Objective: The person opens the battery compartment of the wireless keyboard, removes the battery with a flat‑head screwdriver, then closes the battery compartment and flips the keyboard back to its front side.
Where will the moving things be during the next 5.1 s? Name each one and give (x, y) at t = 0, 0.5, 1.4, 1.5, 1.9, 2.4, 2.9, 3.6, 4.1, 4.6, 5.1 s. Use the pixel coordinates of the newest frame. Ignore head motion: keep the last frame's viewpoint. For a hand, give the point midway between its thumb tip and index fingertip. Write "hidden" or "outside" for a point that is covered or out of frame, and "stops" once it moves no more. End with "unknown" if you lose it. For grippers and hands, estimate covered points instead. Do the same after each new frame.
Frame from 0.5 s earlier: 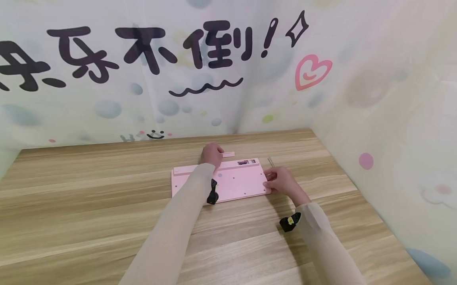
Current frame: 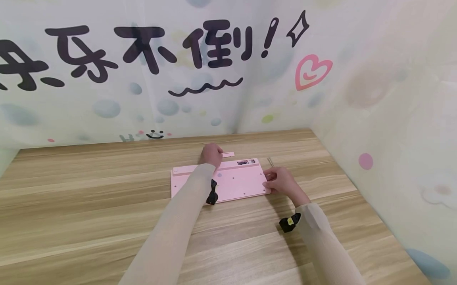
yellow-handled flat-head screwdriver: (271, 162) (271, 162) (271, 162) (271, 162) (271, 162) (271, 162) (271, 162) (271, 162) (271, 162) (274, 184) (274, 182)
left hand: (222, 153) (222, 154) (221, 153) (221, 154) (219, 159) (216, 166) stops
right hand: (262, 179) (263, 179) (263, 179) (263, 179) (263, 179) (263, 179) (263, 179) (275, 165) (283, 169) (281, 177) (280, 180)

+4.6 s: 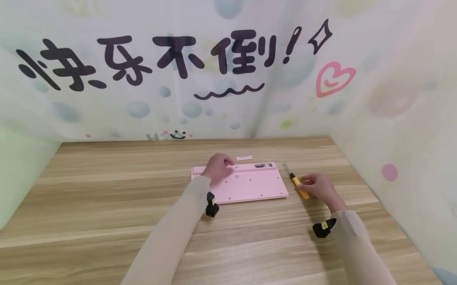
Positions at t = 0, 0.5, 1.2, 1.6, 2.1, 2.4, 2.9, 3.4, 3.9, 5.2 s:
yellow-handled flat-head screwdriver: (297, 182) (297, 181) (295, 175) (292, 170) (286, 164) (281, 164) (280, 161) (276, 156) (269, 153) (264, 158)
right hand: (298, 183) (297, 185) (298, 178) (297, 173) (294, 164) (290, 162) (291, 158) (286, 153) (279, 148) (282, 151)

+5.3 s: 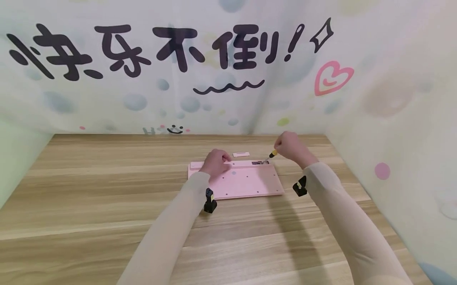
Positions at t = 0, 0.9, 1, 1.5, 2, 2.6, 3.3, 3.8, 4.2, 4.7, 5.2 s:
yellow-handled flat-head screwdriver: (274, 153) (280, 152) (280, 152) (289, 155) (292, 165) (291, 170) (297, 174) (308, 172) (309, 174) stops
left hand: (230, 164) (230, 164) (230, 164) (230, 164) (230, 164) (233, 163) (248, 161) (256, 160) (260, 161) stops
right hand: (280, 150) (281, 147) (281, 148) (286, 152) (292, 168) (292, 176) (295, 180) (304, 181) stops

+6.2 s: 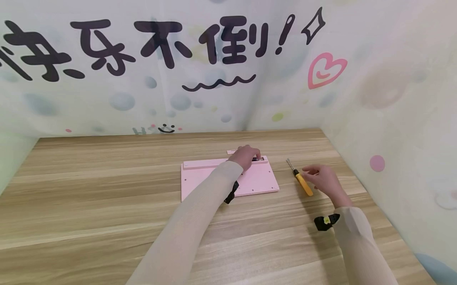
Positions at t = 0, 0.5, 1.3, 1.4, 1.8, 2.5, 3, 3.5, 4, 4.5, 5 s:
small black battery: (255, 159) (254, 159) (254, 159) (254, 159) (254, 159) (255, 157) (251, 154) (242, 151) (232, 150) (222, 152) (212, 153)
left hand: (253, 159) (253, 158) (254, 158) (254, 158) (255, 158) (256, 158) (253, 156) (244, 153) (234, 151) (223, 154) (214, 154)
right hand: (300, 172) (274, 173) (269, 174) stops

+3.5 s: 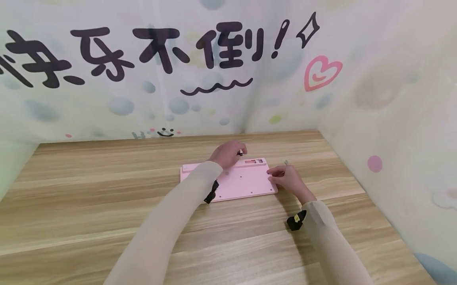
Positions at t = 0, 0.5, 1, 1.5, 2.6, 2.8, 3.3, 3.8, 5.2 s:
small black battery: (240, 154) (231, 152) (220, 155) (211, 156) stops
left hand: (242, 155) (232, 153) (222, 156) (213, 157) (214, 157) (214, 156) (215, 157) (215, 162) (212, 165)
right hand: (267, 176) (267, 176) (268, 176) (267, 176) (267, 176) (267, 176) (267, 176) (268, 176) (266, 165)

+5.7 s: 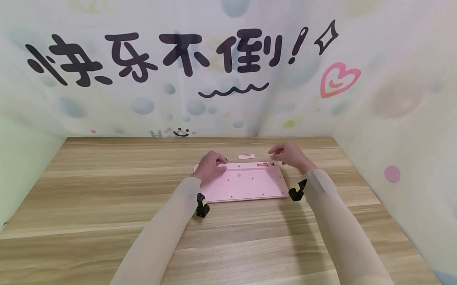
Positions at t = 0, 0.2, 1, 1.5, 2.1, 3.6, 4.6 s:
small pink battery cover: (246, 157) (246, 157) (246, 157) (243, 156) (242, 156) (253, 157) (266, 164)
right hand: (269, 156) (265, 153) (248, 151) (243, 154) (242, 156) (254, 157) (264, 163)

